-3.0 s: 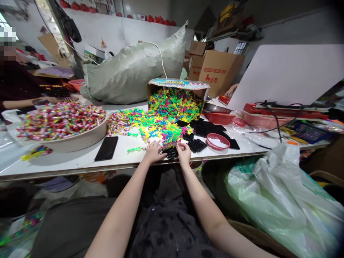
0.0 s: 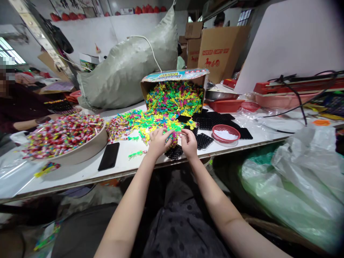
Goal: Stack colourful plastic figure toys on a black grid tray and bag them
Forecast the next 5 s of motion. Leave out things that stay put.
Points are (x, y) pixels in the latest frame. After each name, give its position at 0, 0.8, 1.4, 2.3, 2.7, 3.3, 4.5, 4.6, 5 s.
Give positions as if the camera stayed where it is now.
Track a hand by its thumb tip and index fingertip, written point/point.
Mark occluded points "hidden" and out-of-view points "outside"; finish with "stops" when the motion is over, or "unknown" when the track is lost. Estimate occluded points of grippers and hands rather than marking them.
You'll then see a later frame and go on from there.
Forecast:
black grid tray with colourful figures: (174, 151) (169, 151) (167, 148) (168, 146) (167, 145) (166, 148) (167, 147) (165, 144) (166, 141)
left hand: (171, 139)/(174, 132) (169, 139)/(164, 126) (170, 152)/(165, 148) (163, 137)/(166, 131) (162, 135)/(166, 134) (167, 150)/(158, 137) (164, 152)/(158, 142) (157, 146)/(153, 136) (162, 138)/(164, 133)
right hand: (184, 136)/(181, 131) (172, 145)/(174, 144) (171, 144)/(174, 145) (170, 144)/(172, 145) (170, 143)/(172, 144) (170, 145)/(172, 146) (176, 134)/(177, 132) (174, 131)/(174, 130) (169, 130)/(170, 132)

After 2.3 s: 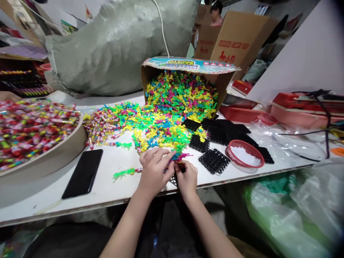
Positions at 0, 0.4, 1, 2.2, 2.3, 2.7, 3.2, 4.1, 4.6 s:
black grid tray with colourful figures: (175, 174) (174, 173) (170, 172) (172, 172) (172, 173) (176, 169) (177, 168) (173, 165) (164, 172)
left hand: (171, 162)/(176, 153) (170, 160)/(175, 157) (171, 176)/(160, 154) (166, 178)/(159, 161) (159, 173)/(154, 157) (170, 164)/(172, 155) (169, 162)/(172, 150) (172, 161)/(178, 152) (166, 178)/(158, 168)
right hand: (176, 164)/(178, 165) (176, 164)/(178, 164) (175, 165)/(177, 166) (190, 158)/(191, 154) (189, 155)/(189, 152) (181, 153)/(181, 154) (178, 149)/(178, 147) (170, 162)/(171, 166) (169, 164)/(171, 164)

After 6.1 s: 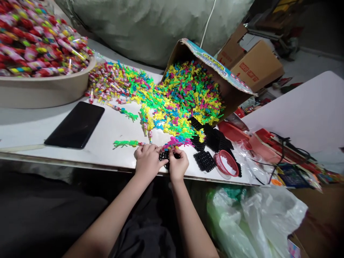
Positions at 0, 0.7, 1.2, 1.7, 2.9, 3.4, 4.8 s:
black grid tray with colourful figures: (166, 156) (165, 162) (164, 162) (165, 163) (174, 167) stops
left hand: (166, 156)/(162, 150) (165, 159)/(160, 144) (165, 158)/(159, 146) (163, 156)/(158, 143) (161, 158)/(158, 143) (174, 150)/(170, 139) (124, 149)/(130, 140)
right hand: (171, 150)/(172, 151) (173, 150)/(175, 151) (174, 151)/(173, 153) (176, 153)/(180, 150) (193, 150)/(191, 147) (200, 157)/(199, 153) (172, 208)/(166, 207)

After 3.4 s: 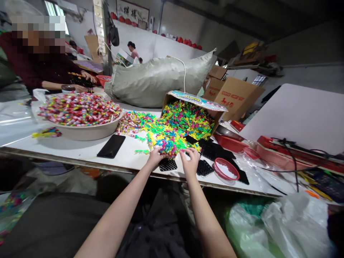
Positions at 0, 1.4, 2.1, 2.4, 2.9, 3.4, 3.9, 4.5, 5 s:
green plastic figure toy: (142, 152) (143, 155) (158, 165) (187, 162) (188, 161) (179, 157) stops
left hand: (169, 154)/(167, 149) (136, 157)/(140, 152) (143, 169)/(143, 157) (164, 179)/(167, 168) (167, 182)/(173, 170) stops
right hand: (181, 152)/(182, 151) (170, 196)/(166, 198) (162, 180)/(160, 177) (179, 176)/(182, 172) (181, 164)/(183, 164) (175, 160)/(176, 161) stops

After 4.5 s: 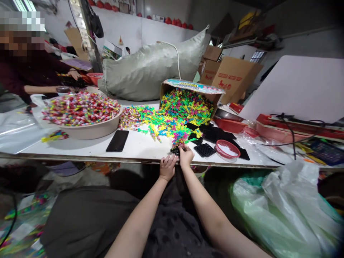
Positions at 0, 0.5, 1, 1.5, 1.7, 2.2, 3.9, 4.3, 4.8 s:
black grid tray with colourful figures: (175, 152) (175, 152) (175, 149) (178, 147) (178, 146) (178, 148) (173, 146) (183, 150) (182, 151)
yellow plastic figure toy: hidden hidden hidden hidden hidden hidden (168, 142) (198, 145) (190, 145)
left hand: (173, 165)/(178, 157) (174, 166)/(178, 157) (172, 151)/(170, 142) (179, 146)/(177, 142) (178, 148)/(177, 143) (177, 148)/(177, 144) (172, 147)/(171, 145) (178, 150)/(174, 148) (179, 150)/(176, 149)
right hand: (181, 146)/(181, 146) (179, 147)/(180, 148) (178, 146)/(179, 148) (179, 146)/(179, 147) (179, 146)/(179, 147) (179, 146)/(180, 147) (169, 149)/(169, 146) (189, 152)/(191, 151) (184, 148)/(185, 149)

